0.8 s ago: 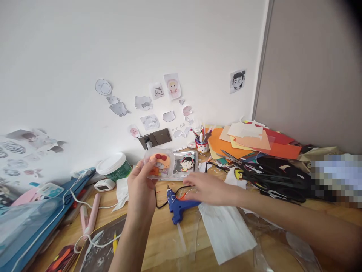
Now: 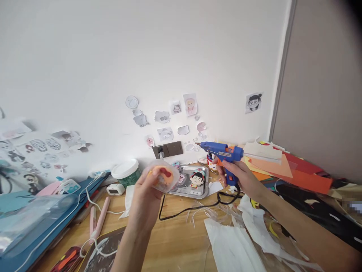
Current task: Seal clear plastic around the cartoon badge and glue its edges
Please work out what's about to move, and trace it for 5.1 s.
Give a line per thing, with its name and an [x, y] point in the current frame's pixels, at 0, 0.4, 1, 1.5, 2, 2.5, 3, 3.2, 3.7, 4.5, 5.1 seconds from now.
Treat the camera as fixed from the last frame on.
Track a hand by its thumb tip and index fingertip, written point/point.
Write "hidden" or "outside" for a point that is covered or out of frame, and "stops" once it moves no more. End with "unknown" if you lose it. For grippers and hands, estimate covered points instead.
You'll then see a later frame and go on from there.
orange cartoon badge with red bow in clear plastic: [163, 177] [173, 177] [172, 178] [172, 181] [173, 181] [176, 178] [176, 181] [177, 184] [180, 189] [180, 188] [182, 193]
blue hot glue gun: [223, 153] [228, 159] [226, 173] [227, 175] [227, 175] [217, 164] [219, 165] [227, 167] [237, 183] [226, 175] [225, 170]
left hand: [159, 169]/[163, 168] [179, 174]/[180, 171] [179, 178]/[179, 171] [180, 182]/[180, 171] [181, 181]/[180, 172] [181, 180]/[183, 174] [182, 181]/[179, 172] [184, 183]/[178, 176] [185, 187]/[180, 180] [182, 182]/[180, 177] [183, 183]/[182, 180]
right hand: [221, 161]/[213, 165] [232, 167]/[220, 176] [228, 181]/[218, 186] [227, 183]/[227, 196] [224, 184]/[235, 201] [218, 172]/[214, 183] [217, 176]/[216, 186] [219, 175]/[221, 186] [226, 196]/[234, 195] [218, 188]/[221, 190] [225, 172]/[232, 194]

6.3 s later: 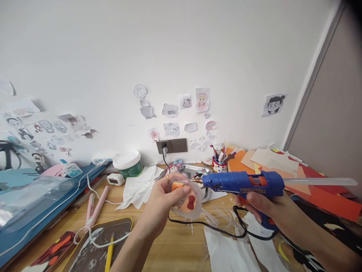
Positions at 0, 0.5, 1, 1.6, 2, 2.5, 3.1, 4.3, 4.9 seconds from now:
blue hot glue gun: [246, 184] [241, 187] [242, 187] [240, 183] [239, 184] [236, 183] [238, 182] [236, 178] [237, 177]
right hand: [241, 188]/[242, 206] [232, 189]/[254, 217] [231, 192]/[248, 210] [233, 189]/[237, 208] [230, 187]/[240, 205] [226, 188]/[233, 204] [231, 186]/[231, 199] [235, 179]/[235, 197] [234, 176]/[237, 199]

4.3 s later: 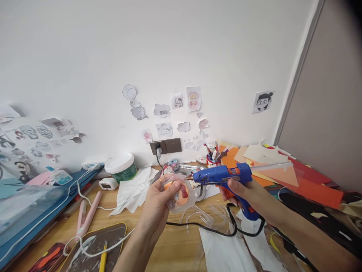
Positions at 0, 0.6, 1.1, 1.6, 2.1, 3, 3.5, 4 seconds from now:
orange cartoon badge with red bow in clear plastic: [179, 193] [179, 194] [181, 195] [195, 204] [198, 205] [198, 201] [200, 202] [197, 196]
blue hot glue gun: [225, 176] [226, 175] [236, 168] [226, 181] [224, 178] [225, 182] [227, 180] [228, 178]
left hand: [182, 181]/[180, 179] [183, 181]/[179, 179] [181, 180]/[181, 181] [207, 201]/[200, 201] [198, 192]/[192, 193] [208, 200]/[202, 198] [208, 201]/[204, 201] [205, 197]/[202, 193]
right hand: [224, 178]/[225, 195] [223, 175]/[228, 197] [223, 179]/[222, 191] [208, 195]/[208, 192] [209, 198]/[209, 186] [210, 196]/[208, 187] unknown

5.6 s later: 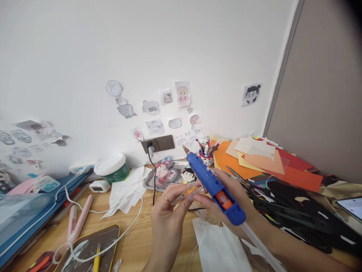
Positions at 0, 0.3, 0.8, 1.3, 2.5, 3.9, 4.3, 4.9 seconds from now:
orange cartoon badge with red bow in clear plastic: [189, 193] [190, 194] [185, 193] [183, 191] [166, 187] [177, 187] [165, 181] [166, 181]
blue hot glue gun: hidden [213, 185] [225, 167] [217, 155] [214, 163] [214, 165] [213, 176] [211, 180]
left hand: [192, 195]/[192, 188] [194, 194]/[193, 187] [191, 190]/[189, 185] [185, 184]/[184, 181] [166, 173]/[165, 172] [185, 185]/[180, 194] [172, 179]/[169, 184] [173, 180]/[170, 185]

